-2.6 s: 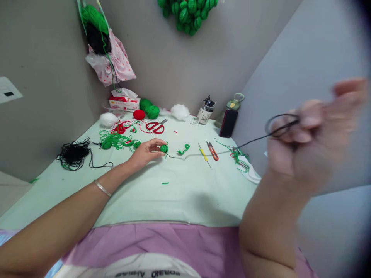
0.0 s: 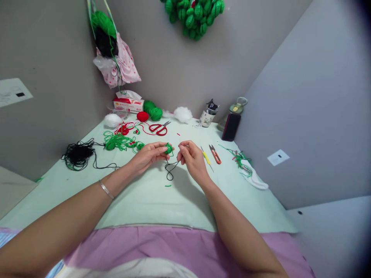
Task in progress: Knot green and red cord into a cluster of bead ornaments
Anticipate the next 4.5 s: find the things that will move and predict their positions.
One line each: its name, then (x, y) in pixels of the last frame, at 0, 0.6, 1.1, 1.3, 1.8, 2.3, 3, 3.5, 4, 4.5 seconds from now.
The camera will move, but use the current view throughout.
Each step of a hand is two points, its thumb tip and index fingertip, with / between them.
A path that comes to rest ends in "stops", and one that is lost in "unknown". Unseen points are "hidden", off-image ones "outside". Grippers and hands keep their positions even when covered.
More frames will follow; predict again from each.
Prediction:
black yarn strand with needle: (170, 170) (169, 171) (169, 170) (169, 171) (169, 170) (168, 170) (173, 172) (175, 160) stops
right hand: (181, 146)/(179, 148) (176, 149)/(175, 149) (173, 152)/(174, 155) (174, 152)/(176, 155) (175, 149)/(175, 152) (173, 149)/(174, 152) (171, 154)/(168, 159) (179, 149)/(177, 151) (176, 152)/(173, 154) (174, 153)/(173, 154)

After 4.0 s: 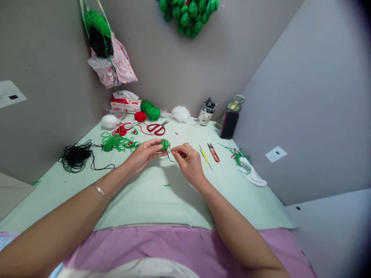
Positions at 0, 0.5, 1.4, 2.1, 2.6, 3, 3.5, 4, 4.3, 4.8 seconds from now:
small green crocheted ball: (165, 144) (166, 145) (165, 145) (167, 154) stops
black yarn strand with needle: (172, 160) (171, 161) (169, 161) (171, 165) (171, 165) (169, 163) (240, 135) (179, 169) stops
left hand: (165, 145)/(168, 143) (166, 146)/(168, 145) (168, 149)/(167, 146) (172, 157)/(170, 152) (171, 156)/(170, 152) (169, 160)/(169, 156) (167, 157)/(165, 153) (167, 153)/(171, 149) stops
right hand: (174, 152)/(170, 153) (172, 152)/(171, 154) (169, 152)/(172, 153) (173, 152)/(170, 155) (174, 148)/(171, 151) (185, 136)/(185, 144) (360, 83)/(306, 109) (184, 147)/(180, 149) (178, 153)/(174, 155) (178, 154)/(175, 156)

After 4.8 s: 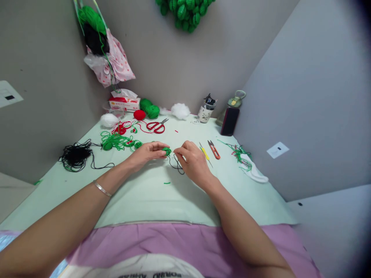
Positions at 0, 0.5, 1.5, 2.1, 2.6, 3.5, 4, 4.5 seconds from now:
small green crocheted ball: (166, 151) (168, 153) (170, 152) (170, 151) (169, 154) (169, 155) (158, 148) (164, 147)
black yarn strand with needle: (177, 166) (177, 166) (177, 165) (175, 165) (174, 168) (168, 171) (225, 141) (178, 163)
left hand: (167, 153)/(169, 148) (168, 154)/(171, 148) (170, 154)/(174, 149) (171, 155)/(172, 147) (169, 154)/(171, 152) (174, 161)/(176, 155) (164, 153)/(164, 146) (167, 150)/(170, 143)
right hand: (177, 152)/(174, 154) (176, 153)/(173, 153) (174, 152)/(176, 153) (175, 148)/(176, 147) (181, 151)/(179, 153) (174, 153)/(169, 158) (290, 105)/(280, 124) (188, 140)/(185, 141)

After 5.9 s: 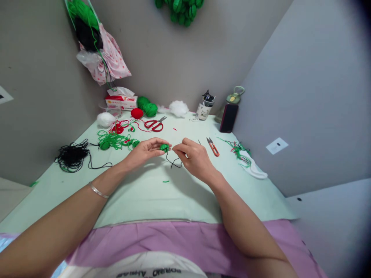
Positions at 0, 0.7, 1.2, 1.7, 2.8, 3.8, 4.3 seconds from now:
small green crocheted ball: (164, 148) (166, 150) (168, 150) (167, 148) (165, 147) (164, 157) (165, 159)
left hand: (167, 152)/(170, 144) (168, 154)/(172, 147) (169, 153)/(172, 146) (170, 151)/(166, 146) (171, 151)/(169, 144) (170, 162)/(166, 157) (169, 164)/(167, 161)
right hand: (177, 149)/(172, 151) (177, 151)/(172, 154) (175, 150)/(174, 154) (176, 148)/(174, 149) (176, 153)/(172, 152) (178, 151)/(175, 152) (168, 158)/(168, 159)

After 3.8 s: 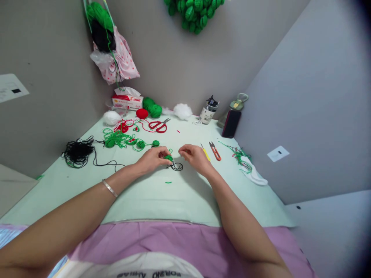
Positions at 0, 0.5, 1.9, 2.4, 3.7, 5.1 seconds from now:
small green crocheted ball: (168, 158) (168, 160) (174, 162) (169, 157) (167, 151) (167, 150)
black yarn strand with needle: (176, 166) (176, 167) (189, 153) (168, 163) (173, 164) (171, 157)
left hand: (173, 163)/(170, 159) (172, 165)/(170, 162) (178, 156)/(176, 167) (173, 149)/(175, 158) (171, 146)/(170, 153) (170, 145)/(175, 147)
right hand: (181, 153)/(178, 154) (171, 160)/(171, 161) (204, 132)/(207, 136) (174, 154)/(170, 156) (180, 158)/(175, 159) (173, 152)/(172, 157)

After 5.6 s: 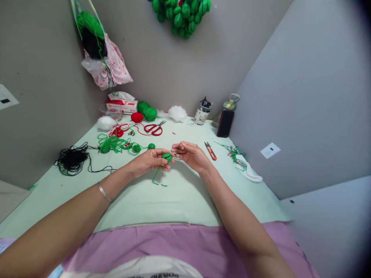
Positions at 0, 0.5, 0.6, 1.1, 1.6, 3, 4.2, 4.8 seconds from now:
small green crocheted ball: (167, 158) (168, 158) (167, 154) (168, 156) (166, 155) (168, 167) (141, 153) hidden
black yarn strand with needle: (176, 158) (173, 157) (175, 157) (171, 163) (170, 162) (172, 159) (165, 159) (169, 144)
orange thread snips: (210, 151) (210, 151) (210, 151) (209, 148) (186, 148) (200, 161) stops
left hand: (169, 161)/(172, 156) (172, 161)/(173, 159) (169, 156)/(173, 154) (168, 158)/(172, 150) (167, 159)/(170, 144) (169, 171)/(173, 150) (150, 147)/(151, 142) (155, 150)/(155, 157)
right hand: (180, 144)/(182, 150) (175, 147)/(177, 150) (176, 148)/(175, 151) (209, 148)/(208, 147) (185, 147)/(182, 153) (186, 151)/(187, 159) (175, 156)/(172, 157) (189, 141)/(187, 144)

